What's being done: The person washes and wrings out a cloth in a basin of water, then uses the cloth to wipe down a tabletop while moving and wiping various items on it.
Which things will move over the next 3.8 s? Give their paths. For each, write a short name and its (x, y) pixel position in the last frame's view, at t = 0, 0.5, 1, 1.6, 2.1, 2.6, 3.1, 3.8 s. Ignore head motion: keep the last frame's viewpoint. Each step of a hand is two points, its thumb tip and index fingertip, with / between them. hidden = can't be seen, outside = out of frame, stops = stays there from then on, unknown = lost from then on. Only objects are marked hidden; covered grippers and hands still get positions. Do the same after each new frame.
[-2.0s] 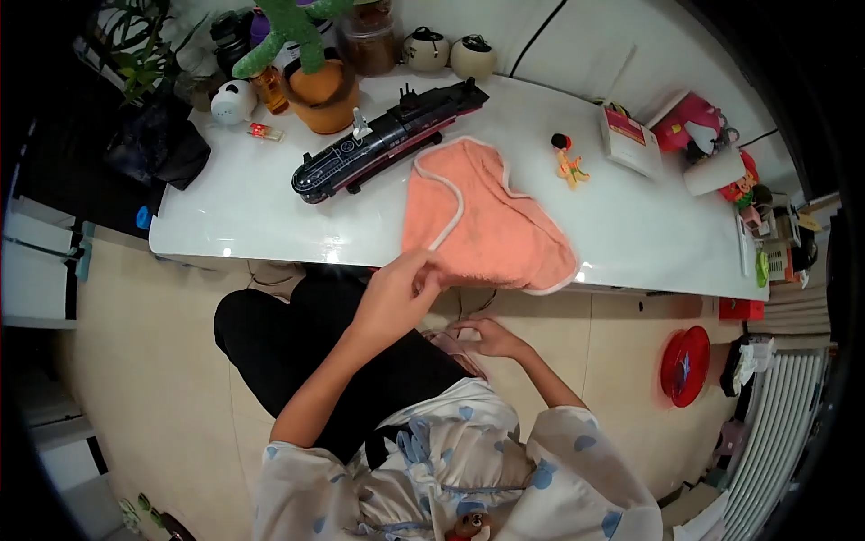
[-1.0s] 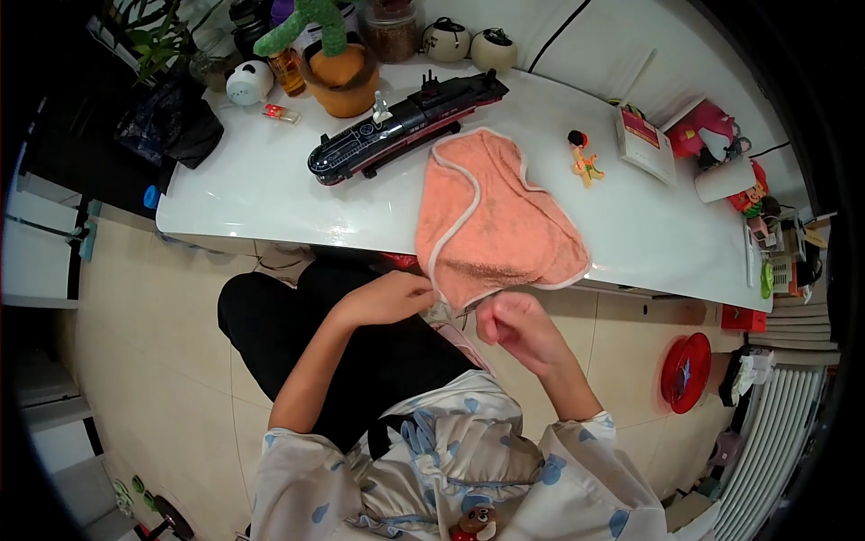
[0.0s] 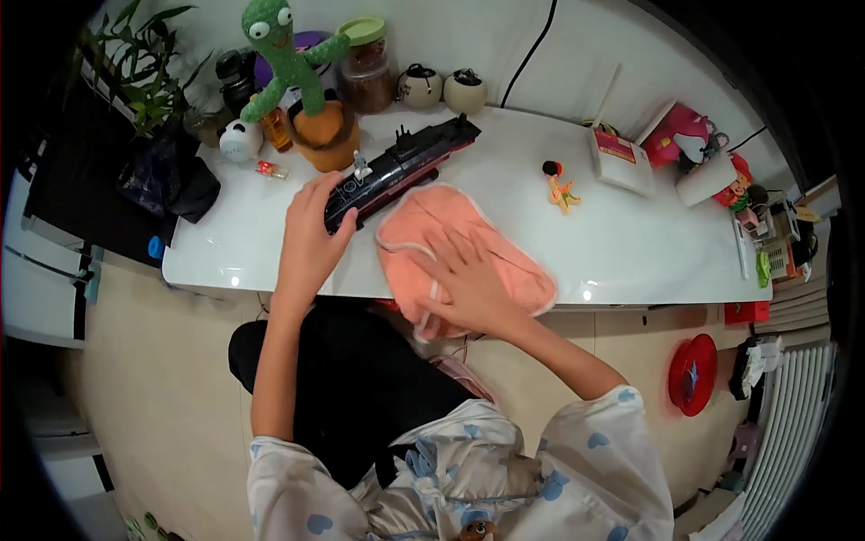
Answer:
peach cloth with white trim: (459, 257) (475, 245) (484, 247) (515, 225) (520, 223) (524, 218) (535, 214) (529, 158)
black toy submarine: (400, 166) (380, 169) (393, 168) stops
orange and green doll body: (561, 195) (561, 195) (561, 195) (574, 185) (584, 177) (436, 205) (449, 198) (442, 194)
doll head with black hair: (551, 169) (551, 169) (551, 169) (555, 162) (582, 167) (507, 174) (418, 189) (415, 189)
left hand: (337, 201)/(338, 175) (358, 219)/(351, 195) (346, 209)/(347, 181) (507, 262)/(510, 226) (520, 210)/(515, 184) (420, 225)/(418, 198) (458, 227)/(465, 210) (452, 230)/(458, 210)
right hand: (426, 298)/(417, 251) (447, 260)/(443, 221) (456, 244)/(457, 203) (541, 174)/(542, 153) (564, 176)/(565, 162) (432, 221)/(438, 168) (513, 202)/(523, 161) (500, 145)/(503, 110)

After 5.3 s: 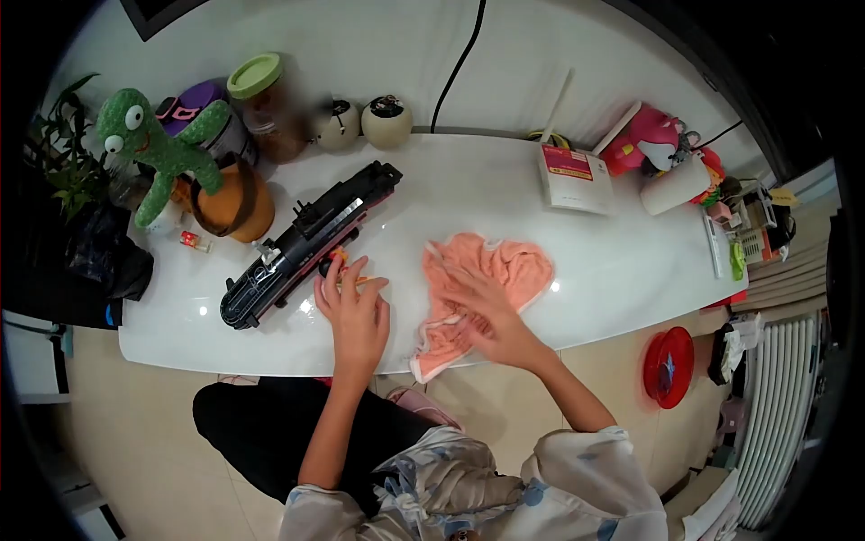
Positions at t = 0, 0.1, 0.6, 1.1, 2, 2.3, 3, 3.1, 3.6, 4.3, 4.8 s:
peach cloth with white trim: (480, 291) (475, 294) (462, 317) (553, 273) (473, 305) (444, 310) (439, 201) (437, 185) (438, 163) (435, 170) (437, 159)
left hand: (373, 301)/(381, 285) (373, 299)/(380, 284) (434, 317)/(457, 287) (469, 278)/(507, 252) (425, 353)/(436, 333) (391, 366)/(411, 364) (408, 322)/(420, 320) (408, 324)/(418, 321) (413, 333)/(423, 327) (414, 333)/(426, 324) (439, 267)/(437, 236)
right hand: (464, 327)/(447, 287) (480, 304)/(475, 266) (492, 327)/(473, 320) (605, 293)/(607, 259) (520, 291)/(538, 271) (414, 337)/(410, 296) (423, 204)/(416, 183) (424, 198)/(415, 175) (424, 173)/(425, 144) (422, 176)/(423, 149) (423, 185)/(421, 156)

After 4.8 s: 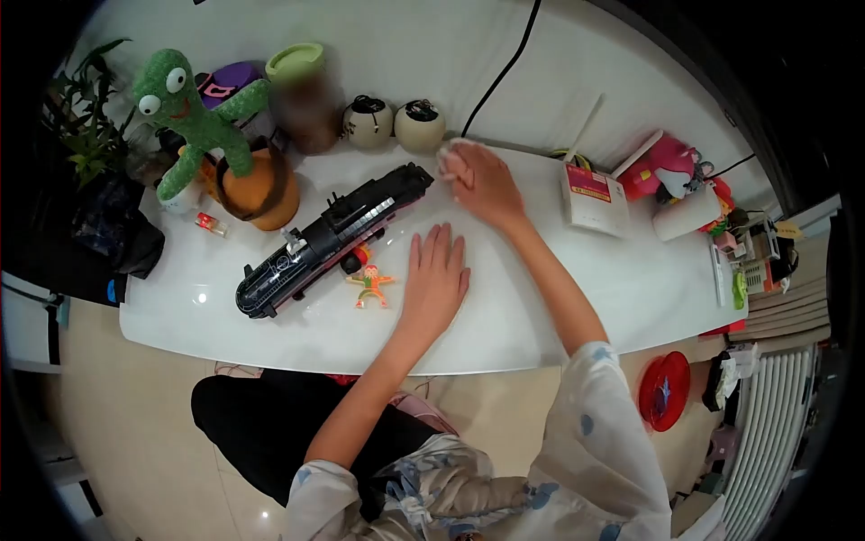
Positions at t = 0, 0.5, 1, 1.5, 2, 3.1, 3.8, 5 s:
peach cloth with white trim: (469, 168) (467, 198) (486, 267) (522, 181) (505, 258) (476, 410) (412, 416) (475, 286)
orange and green doll body: (370, 285) (370, 285) (370, 285) (370, 285) (370, 285) (370, 285) (370, 285) (321, 311)
left hand: (462, 273)/(463, 243) (457, 269)/(448, 234) (448, 265)/(446, 234) (433, 264)/(439, 246) (411, 295)/(424, 286) (368, 383)/(381, 385) (385, 398)/(392, 372) (354, 355)/(360, 344)
right hand: (451, 192)/(451, 163) (452, 195)/(448, 167) (470, 280)/(458, 262) (507, 174)/(508, 157) (499, 273)/(488, 248) (501, 400)/(479, 378) (471, 410)/(432, 399) (480, 302)/(469, 267)

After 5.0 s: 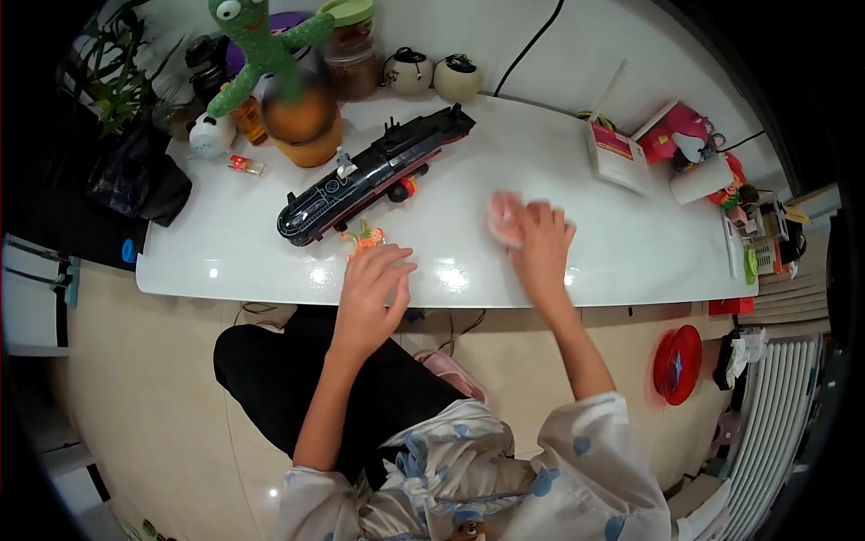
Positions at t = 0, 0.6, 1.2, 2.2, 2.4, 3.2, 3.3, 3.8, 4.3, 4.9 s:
peach cloth with white trim: (516, 220) (516, 115) (551, 127) (564, 180) (614, 230) (620, 260) (580, 252) (578, 258) (627, 255) (646, 238)
left hand: (402, 280)/(410, 268) (479, 244)/(491, 228) (473, 242)/(483, 223) (472, 246)/(482, 226) (471, 243)/(482, 227) (457, 253)/(482, 241) (441, 256)/(467, 243) (525, 276)/(548, 269) (631, 271)/(641, 256) (609, 252)/(619, 240)
right hand: (520, 238)/(512, 201) (515, 124)/(510, 102) (549, 139)/(548, 114) (558, 184)/(564, 171) (608, 241)/(616, 220) (622, 271)/(631, 249) (576, 263)/(587, 239) (574, 274)/(588, 248) (630, 265)/(635, 250) (644, 245)/(654, 229)

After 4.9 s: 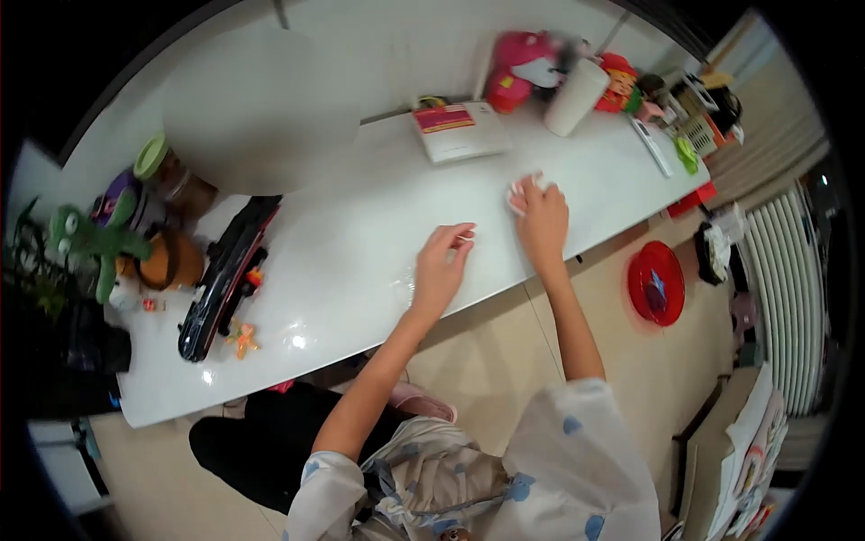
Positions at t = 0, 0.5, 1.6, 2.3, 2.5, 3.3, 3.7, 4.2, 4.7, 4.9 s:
peach cloth with white trim: (527, 195) (332, 297) (341, 296) stops
black toy submarine: (227, 277) (227, 277) (227, 266) (318, 171) (330, 157) (329, 151) (324, 152) (317, 147) stops
left hand: (465, 243)/(471, 225) (282, 312)/(287, 291) (149, 338)/(149, 329) (219, 318)/(225, 313) (239, 319)/(247, 313) (257, 305)/(265, 298) (257, 298)/(268, 293) (255, 300)/(262, 292) stops
right hand: (524, 205)/(527, 183) (341, 315)/(310, 274) (250, 271)/(210, 226) (346, 178)/(334, 133) (357, 163)/(345, 120) (356, 157)/(345, 114) (349, 156)/(338, 115) (340, 152)/(329, 111) stops

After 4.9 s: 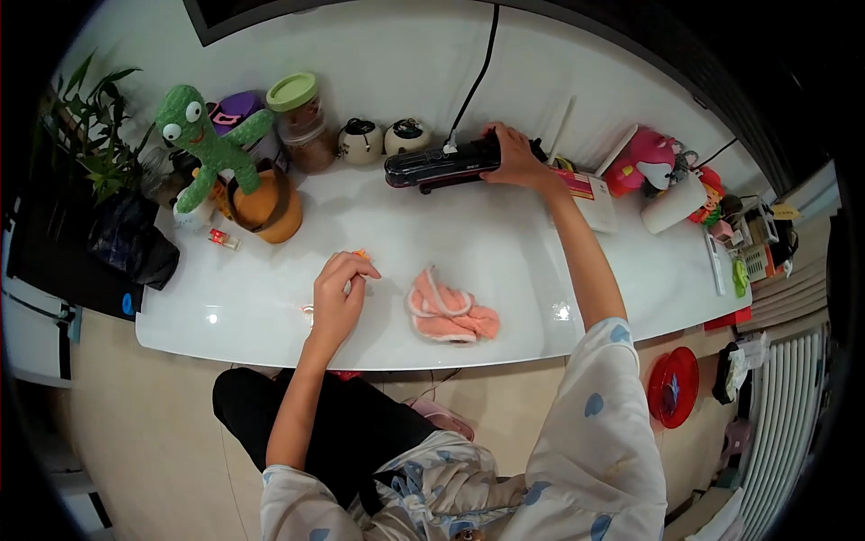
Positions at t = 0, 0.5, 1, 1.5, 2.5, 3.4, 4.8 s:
orange and green doll body: (308, 314) (308, 314) (308, 314) (308, 314) (315, 301) (523, 185) (520, 189)
doll head with black hair: (359, 256) (359, 256) (359, 256) (359, 256) (359, 256) (359, 256) (384, 272)
left hand: (357, 277)/(370, 274) (354, 275)/(367, 271) (349, 270)/(361, 267) (310, 277)/(322, 262) (319, 312)/(310, 284) (397, 316)/(411, 303) (385, 285)/(375, 266)
right hand: (484, 178)/(486, 134) (495, 171)/(487, 132) (502, 170)/(491, 129) (440, 314)/(431, 264) (397, 331)/(388, 301) (529, 183)/(527, 177) (400, 291)/(388, 257)

